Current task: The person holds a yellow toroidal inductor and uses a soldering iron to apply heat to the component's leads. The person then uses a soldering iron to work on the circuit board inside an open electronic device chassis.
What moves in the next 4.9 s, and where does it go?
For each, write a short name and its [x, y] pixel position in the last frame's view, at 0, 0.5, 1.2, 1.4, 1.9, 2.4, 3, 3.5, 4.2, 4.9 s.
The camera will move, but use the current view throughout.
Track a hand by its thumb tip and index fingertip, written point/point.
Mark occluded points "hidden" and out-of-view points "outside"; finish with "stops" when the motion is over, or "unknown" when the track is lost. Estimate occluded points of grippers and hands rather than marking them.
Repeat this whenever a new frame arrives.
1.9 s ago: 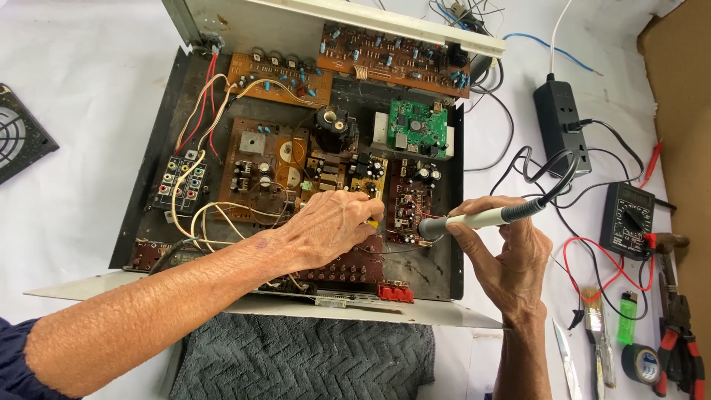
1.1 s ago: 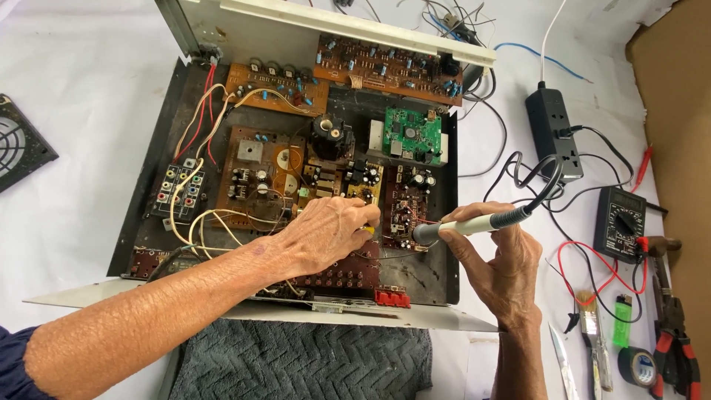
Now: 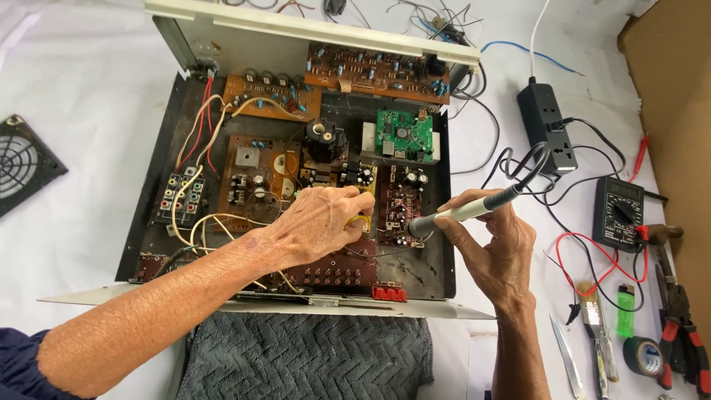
grey and white soldering iron: [455, 214] [536, 183] [553, 146] [610, 107] [517, 135] [496, 161] [487, 173] [490, 175] [478, 134] [465, 119]
yellow solder wire spool: [359, 219] [343, 217] [383, 252] [383, 220] [366, 185] [357, 182] [348, 175] [346, 174] [360, 175] [363, 155]
left hand: [357, 218]/[365, 214] [338, 221]/[345, 222] [392, 260]/[406, 237] [387, 216]/[395, 199] [354, 175]/[364, 157] [343, 175]/[351, 157] [332, 167]/[333, 144] [329, 165]/[327, 144] [346, 169]/[338, 148] [359, 153]/[360, 135]
right hand: [442, 221]/[458, 204] [568, 176]/[580, 175] [575, 150]/[578, 151] [647, 103]/[634, 109] [535, 135]/[548, 133] [512, 172]/[512, 171] [502, 179]/[507, 196] [496, 189]/[514, 162] [481, 145]/[489, 139] [462, 193]/[460, 193]

